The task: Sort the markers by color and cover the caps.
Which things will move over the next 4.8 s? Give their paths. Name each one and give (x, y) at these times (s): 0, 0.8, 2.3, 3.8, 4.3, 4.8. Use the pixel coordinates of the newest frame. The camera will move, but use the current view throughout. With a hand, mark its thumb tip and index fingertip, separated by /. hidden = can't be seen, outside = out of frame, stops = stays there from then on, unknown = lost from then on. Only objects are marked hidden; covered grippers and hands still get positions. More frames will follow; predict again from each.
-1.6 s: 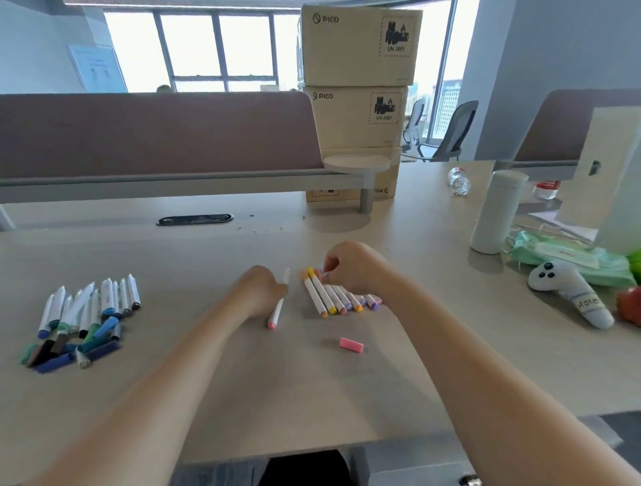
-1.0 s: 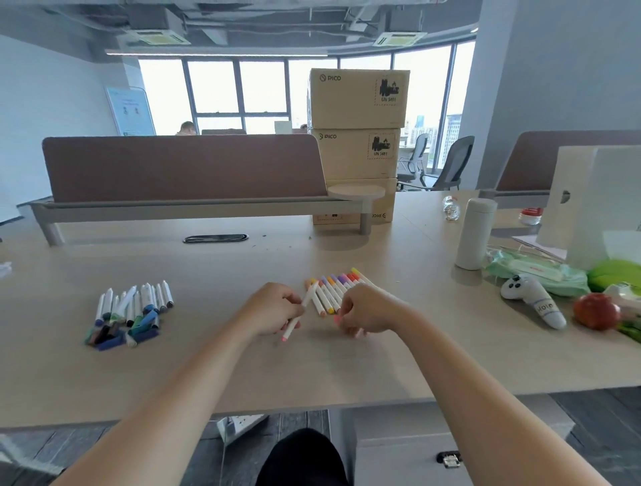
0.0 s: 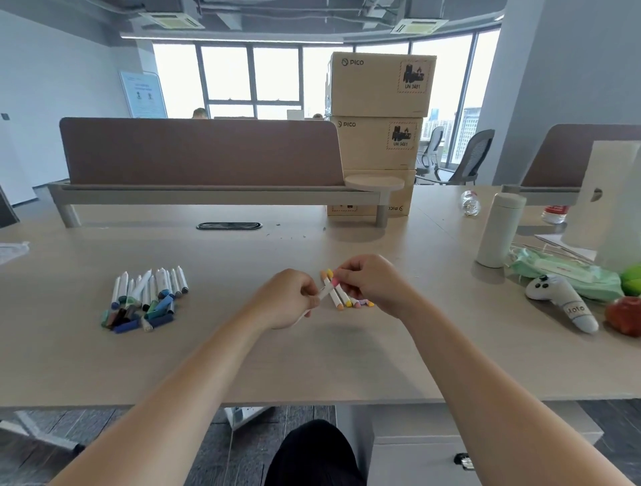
pink cap: (335, 282) (316, 275) (306, 276) stops
white marker with dark brown end: (182, 280) (182, 280) (184, 281) (161, 281) (159, 281) (150, 289)
dark brown cap: hidden hidden hidden hidden (139, 306) (117, 280)
left hand: (315, 296)/(316, 305) (322, 280)/(322, 299) (124, 292)/(126, 292) (143, 308)/(139, 302) (128, 316)/(112, 314) (113, 280)/(117, 281)
right hand: (337, 275)/(336, 286) (335, 261)/(327, 267) (192, 287)/(190, 282) (155, 275)/(158, 281) (155, 275)/(158, 279) (142, 282)/(151, 286)

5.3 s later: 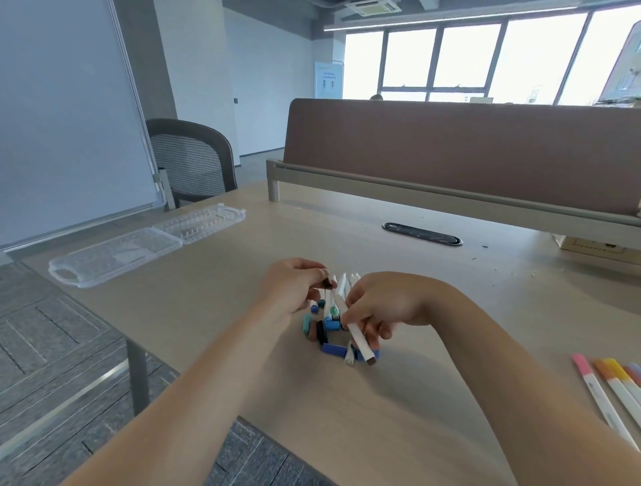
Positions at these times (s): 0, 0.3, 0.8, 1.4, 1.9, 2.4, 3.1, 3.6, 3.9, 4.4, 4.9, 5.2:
white marker with dark brown end: (354, 328) (351, 318) (387, 297) (411, 316) (419, 325) stops
dark brown cap: (327, 283) (329, 284) (368, 267) hidden hidden hidden hidden hidden hidden hidden hidden hidden
white marker with gray end: (372, 299) (372, 299) (372, 299) (372, 299) (380, 304) (402, 305) (399, 303) (399, 305) (381, 325) (377, 328) (389, 301) (404, 313)
gray cap: hidden hidden hidden hidden hidden hidden (377, 329) (379, 319) (347, 287) (348, 286) (371, 271) (390, 287)
left hand: (324, 272)/(325, 271) (330, 272)/(327, 274) (343, 274)/(343, 257) (344, 280)/(352, 284) (343, 290)/(348, 293) (381, 328)/(384, 319) (381, 339)/(381, 333) (371, 310)/(365, 325) (343, 275)/(345, 276) (343, 275)/(344, 277) (360, 275)/(366, 263) (359, 283)/(370, 285)
right hand: (346, 318)/(352, 325) (343, 308)/(349, 320) (372, 285)/(388, 303) (399, 291)/(402, 297) (380, 304)/(384, 304) (401, 307)/(404, 314) (397, 302)/(400, 307) (397, 298)/(402, 302) (372, 315)/(379, 321) (368, 321)/(375, 325) (378, 293)/(396, 309) (400, 315)/(411, 315)

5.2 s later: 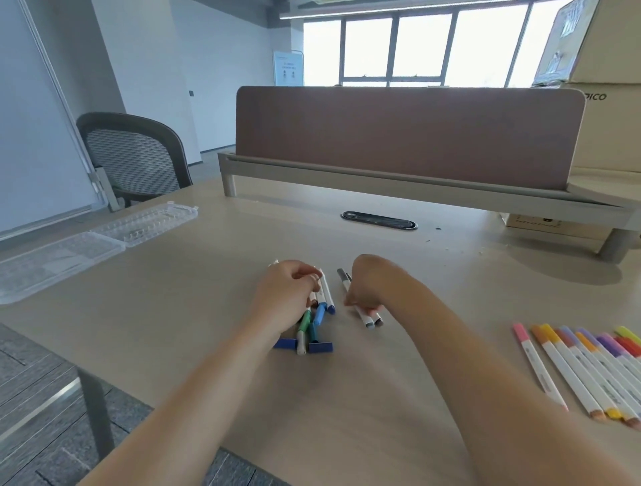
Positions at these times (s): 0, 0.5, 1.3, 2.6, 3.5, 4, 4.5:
white marker with gray end: (356, 300) (364, 316) stops
white marker with navy end: (327, 292) (318, 292) (328, 297) (305, 320) (348, 304) (360, 319) (360, 319)
navy cap: (320, 347) (320, 347) (325, 346) (285, 283) (332, 277) hidden hidden
left hand: (309, 273)/(320, 275) (285, 274)/(295, 280) (333, 346)/(322, 336) (283, 267)/(279, 270) (288, 271)/(297, 270) (279, 274)/(287, 276) (283, 277)/(289, 281)
right hand: (354, 302)/(362, 301) (339, 282)/(335, 285) (335, 292)/(338, 296) (304, 313)/(306, 314) (346, 301)/(350, 291) (335, 281)/(333, 284) (324, 285)/(326, 292)

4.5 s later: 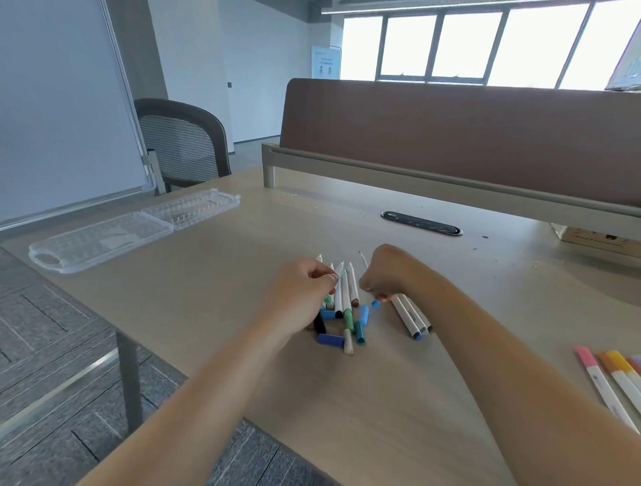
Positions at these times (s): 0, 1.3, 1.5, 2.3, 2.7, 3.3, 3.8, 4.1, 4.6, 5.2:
white marker with sky-blue end: (370, 282) (368, 293) (369, 294) (358, 316) (361, 315) (361, 309) (358, 311) (358, 312) (357, 306) (393, 299)
sky-blue cap: (327, 315) (328, 313) (325, 312) (317, 274) (319, 275) (319, 276) (304, 270) (310, 272) (322, 275) (374, 271)
left hand: (334, 273)/(340, 278) (323, 310)/(312, 312) (323, 308)/(312, 313) (307, 267)/(322, 268) (311, 268)/(307, 264) (315, 271)/(308, 273) (300, 261)/(316, 258) (306, 260)/(309, 259) (318, 259)/(316, 266) (340, 269)/(350, 269)
right hand: (371, 285)/(375, 293) (367, 294)/(369, 300) (366, 295)/(371, 302) (352, 310)/(353, 314) (351, 310)/(354, 311) (351, 305)/(351, 305) (349, 305)/(353, 307) (349, 306)/(350, 308) (339, 297)/(354, 308) (389, 292)/(397, 292)

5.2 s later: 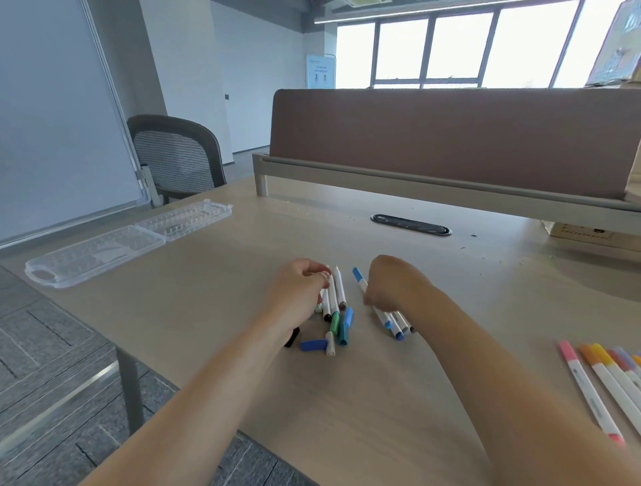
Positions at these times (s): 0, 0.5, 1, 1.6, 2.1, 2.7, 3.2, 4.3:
white marker with sky-blue end: (374, 301) (382, 320) stops
white marker with reddish-brown end: (340, 288) (340, 288) (337, 279) (326, 295) (327, 301) (331, 306) (352, 293) (373, 320)
reddish-brown cap: (285, 326) (285, 326) (285, 326) (291, 320) (286, 275) (297, 279) (331, 266) hidden
left hand: (322, 273)/(332, 273) (299, 271)/(309, 273) (286, 304)/(283, 305) (287, 315)/(280, 318) (287, 276)/(291, 276) (292, 272)/(292, 267) (310, 270)/(307, 248) (295, 279)/(305, 279)
right hand: (373, 293)/(379, 293) (355, 284)/(353, 287) (345, 284)/(346, 291) (326, 300)/(332, 303) (322, 303)/(326, 300) (319, 306)/(323, 302) (341, 290)/(358, 296) (331, 290)/(333, 290)

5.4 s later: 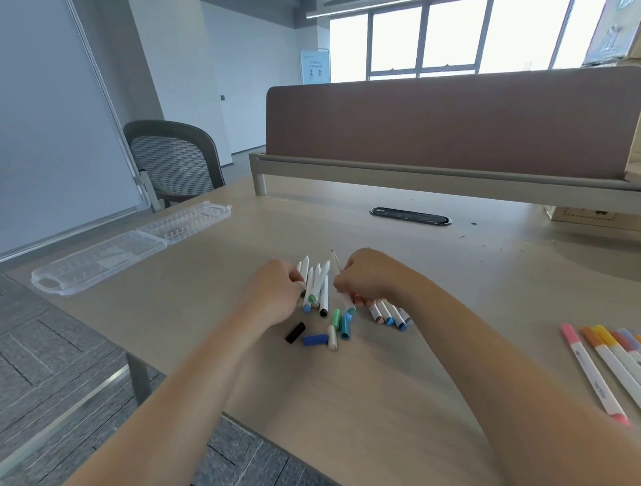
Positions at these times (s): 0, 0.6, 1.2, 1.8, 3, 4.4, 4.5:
white marker with mint end: (344, 286) (336, 286) (322, 301) (326, 301) (364, 303) (368, 310) (368, 310)
mint cap: hidden (284, 312) (287, 274) (293, 277) (348, 276) hidden hidden
white marker with green end: (319, 282) (319, 282) (319, 282) (319, 282) (319, 282) (355, 281) (354, 281)
left hand: (298, 282)/(303, 288) (285, 311)/(277, 314) (280, 277)/(287, 274) (284, 267)/(292, 267) (293, 277)/(307, 270) (339, 316)/(343, 307) (337, 316)/(342, 305)
right hand: (342, 286)/(350, 294) (339, 285)/(344, 297) (318, 302)/(319, 297) (311, 299)/(315, 299) (369, 281)/(366, 287) (366, 283)/(363, 284) (366, 282)/(359, 275)

